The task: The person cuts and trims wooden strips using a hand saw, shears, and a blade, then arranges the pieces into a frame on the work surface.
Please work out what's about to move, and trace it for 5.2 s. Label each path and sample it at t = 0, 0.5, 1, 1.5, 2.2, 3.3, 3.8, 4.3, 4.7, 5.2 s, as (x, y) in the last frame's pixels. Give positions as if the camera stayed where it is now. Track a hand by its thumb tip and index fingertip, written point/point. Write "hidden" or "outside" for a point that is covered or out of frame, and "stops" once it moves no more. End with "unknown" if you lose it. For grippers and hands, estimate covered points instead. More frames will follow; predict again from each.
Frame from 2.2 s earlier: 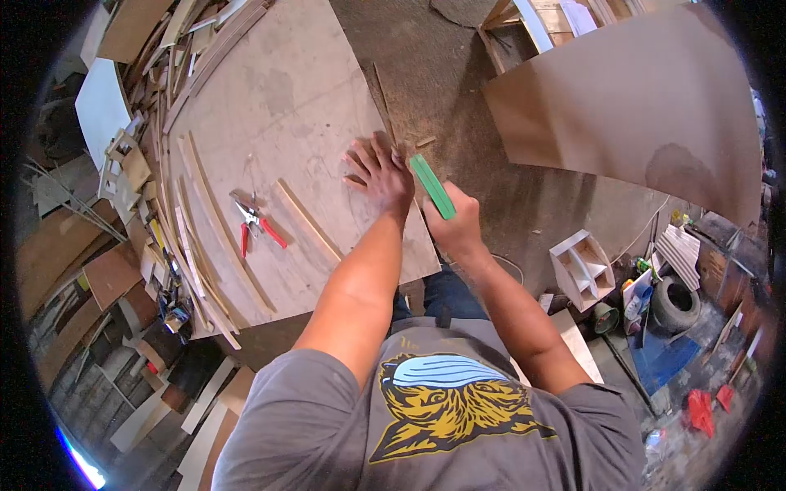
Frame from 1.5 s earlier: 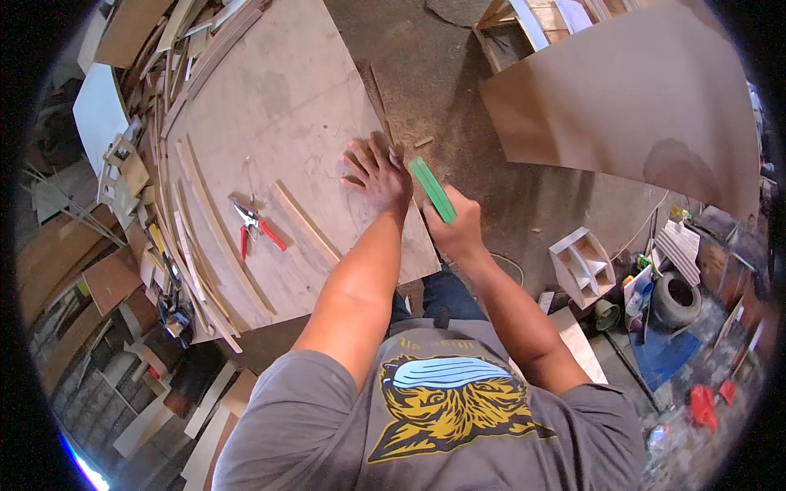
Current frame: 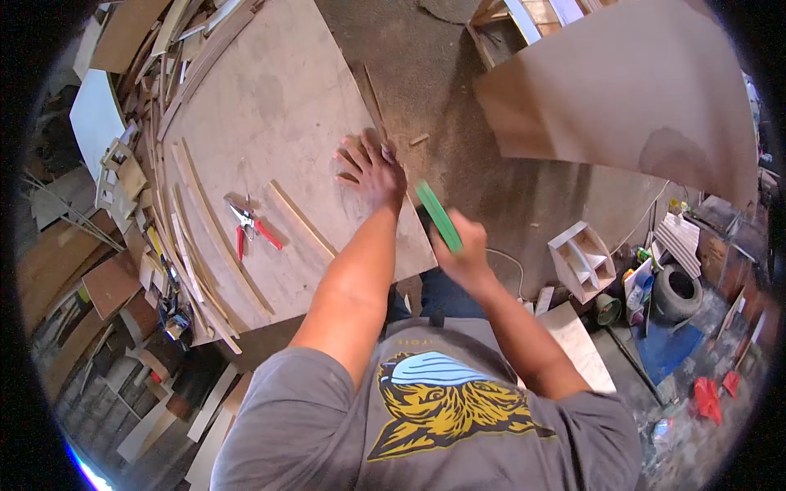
hand saw with green handle: (418, 187) (427, 194) (461, 208) (434, 193) (324, 160) (331, 167) stops
red-handled shears: (248, 222) (248, 222) (248, 222) (248, 222) (248, 222) (275, 254) (340, 347) (494, 363) (552, 337) (557, 338)
thin wooden strip: hidden hidden hidden (359, 204) (241, 292) (211, 302) (302, 343) (482, 356) (532, 344) (544, 339)
left hand: (386, 150)/(362, 133) (386, 148)/(362, 133) (386, 148)/(363, 133) (360, 162)/(356, 157) (222, 270)/(237, 265) (190, 286)/(204, 278) (274, 326)/(305, 324) (497, 336)/(500, 338) (563, 317)/(559, 324) (576, 310)/(572, 318)
right hand: (435, 231)/(442, 229) (445, 239)/(450, 236) (467, 247)/(477, 251) (446, 278)/(453, 277) (326, 253)/(324, 234) (273, 279)/(273, 270) (328, 379)/(358, 361) (471, 393)/(506, 372) (530, 361)/(547, 347) (542, 360)/(563, 348)

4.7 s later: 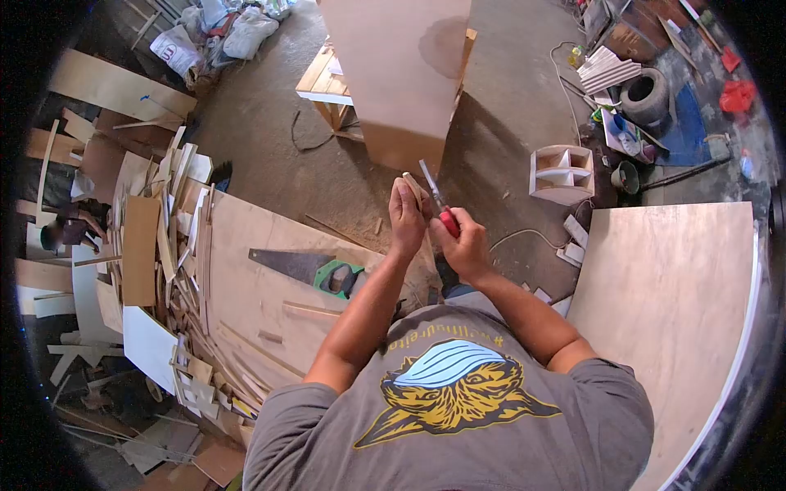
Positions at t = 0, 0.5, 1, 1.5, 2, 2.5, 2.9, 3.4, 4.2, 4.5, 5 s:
hand saw with green handle: (308, 269) (308, 269) (308, 269) (308, 269) (308, 269) (308, 269) (299, 266) (370, 199) (366, 234) (363, 239) (364, 244)
red-handled shears: (441, 205) (445, 201) (383, 246) (312, 325) (317, 356) (314, 345) stops
thin wooden strip: (420, 218) (426, 209) (327, 258) (284, 351) (264, 368) (284, 338) (290, 316) (310, 253) stops
left hand: (399, 185)/(418, 192) (408, 175)/(425, 181) (273, 258)/(295, 247) (270, 349)/(280, 348) (253, 368)/(262, 368) (280, 336)/(288, 337) (288, 312)/(295, 315) (311, 248)/(314, 250) (316, 225)/(298, 229) stops
right hand: (433, 228)/(445, 213) (442, 219)/(459, 201) (384, 267)/(392, 248) (312, 340)/(321, 325) (315, 359)/(313, 336) (321, 324)/(322, 312) (338, 295)/(332, 286) (390, 224)/(394, 219) (387, 249)/(391, 243) (386, 253)/(390, 248) (389, 262)/(392, 255)

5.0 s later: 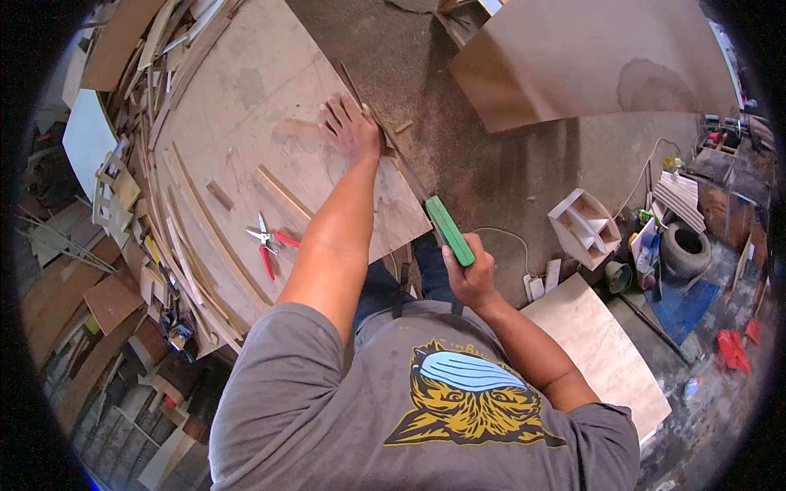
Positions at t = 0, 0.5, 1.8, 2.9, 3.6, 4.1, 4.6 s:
hand saw with green handle: (425, 194) (427, 195) (427, 195) (417, 175) (406, 152) (406, 159) (416, 176)
right hand: (443, 249)/(453, 241) (445, 248)/(451, 241) (445, 241)/(452, 238) (434, 227)/(444, 224) (424, 201)/(431, 200) (425, 211)/(433, 207) (431, 227)/(441, 226)

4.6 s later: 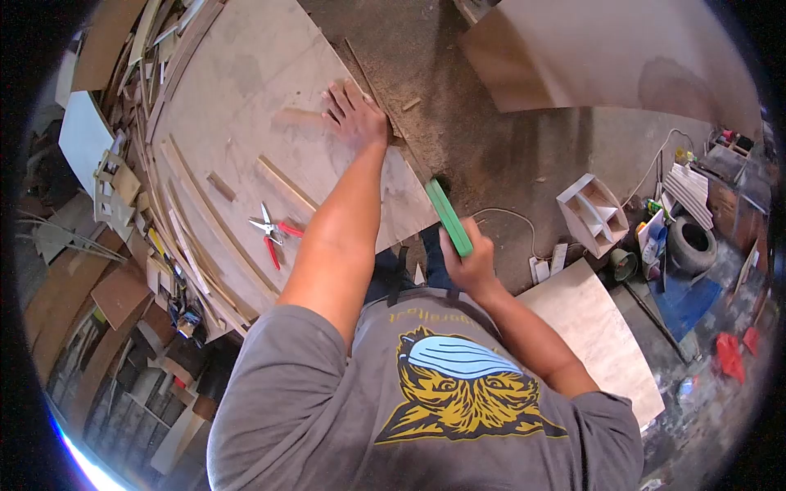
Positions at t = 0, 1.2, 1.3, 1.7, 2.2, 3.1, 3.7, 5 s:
hand saw with green handle: (425, 179) (420, 165) (421, 169) (411, 145) (459, 190) (353, 146) (313, 127) (313, 127)
red-handled shears: (273, 231) (273, 231) (273, 231) (273, 231) (273, 231) (273, 231) (273, 231) (227, 284)
thin wooden strip: (335, 124) (336, 125) (336, 124) (335, 125) (335, 123) (252, 217) (220, 298) (213, 300)
left hand: (369, 97)/(348, 80) (365, 97)/(345, 80) (365, 95)/(344, 78) (366, 100)/(344, 84) (365, 99)/(346, 81) (287, 180)/(272, 178) (197, 272)/(203, 264) (190, 285)/(217, 280)
right hand: (439, 229)/(449, 229) (437, 217)/(448, 214) (436, 215)/(446, 213) (430, 203)/(439, 194) (468, 235)/(478, 232) (367, 247)/(370, 218) (278, 253)/(284, 225) (237, 304)/(222, 288)

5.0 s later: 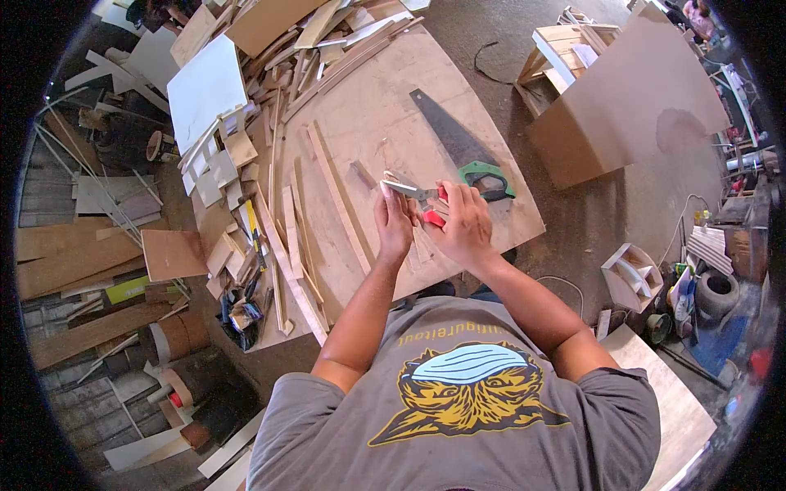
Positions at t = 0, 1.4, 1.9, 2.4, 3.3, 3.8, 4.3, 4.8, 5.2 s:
red-handled shears: (421, 200) (615, 224) (571, 193) (417, 231) (403, 233) stops
thin wooden strip: (394, 215) (597, 222) (553, 193) (388, 264) (336, 268) (377, 243) (452, 238) (561, 219) (619, 227)
small flat brown sanding blade: (364, 174) (364, 174) (364, 174) (364, 174) (348, 187) (386, 200) (469, 194) (588, 187) (645, 223)
left hand: (384, 187)/(406, 198) (621, 193)/(613, 213) (561, 174)/(555, 191) (367, 228)/(380, 229) (326, 233)/(341, 233) (379, 212)/(388, 210) (461, 214)/(459, 208) (579, 200)/(575, 195) (636, 222)/(633, 222)
right hand: (431, 216)/(441, 182) (611, 232)/(623, 225) (569, 205)/(576, 195) (416, 249)/(425, 221) (352, 188)/(351, 182) (396, 196)/(395, 193) (482, 182)/(482, 178) (598, 188)/(599, 186) (653, 225)/(655, 223)

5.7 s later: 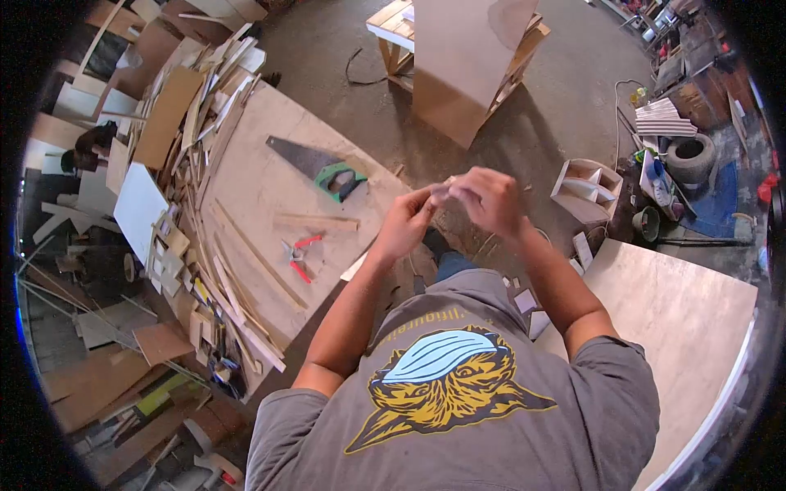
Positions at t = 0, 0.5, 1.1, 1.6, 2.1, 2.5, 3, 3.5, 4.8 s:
thin wooden strip: (395, 227) (369, 330) (373, 346) (397, 315) (406, 290) (409, 284) (387, 277) (382, 283) (377, 316)
small flat brown sanding blade: (445, 191) (411, 275) (398, 329) (433, 270) (449, 222) (452, 206) (408, 227) (407, 196) (373, 220)
left hand: (440, 197)/(446, 189) (392, 306)/(397, 292) (391, 324)/(396, 307) (428, 282)/(431, 269) (432, 255)/(434, 242) (431, 249)/(427, 236) (386, 240)/(402, 239) (373, 251)/(394, 265) (361, 274)/(386, 281)
right hand: (456, 189)/(460, 187) (414, 278)/(422, 277) (412, 326)/(404, 318) (447, 275)/(439, 270) (458, 224)/(452, 217) (462, 206)/(455, 200) (423, 228)/(414, 219) (419, 209)/(410, 198) (387, 225)/(375, 212)

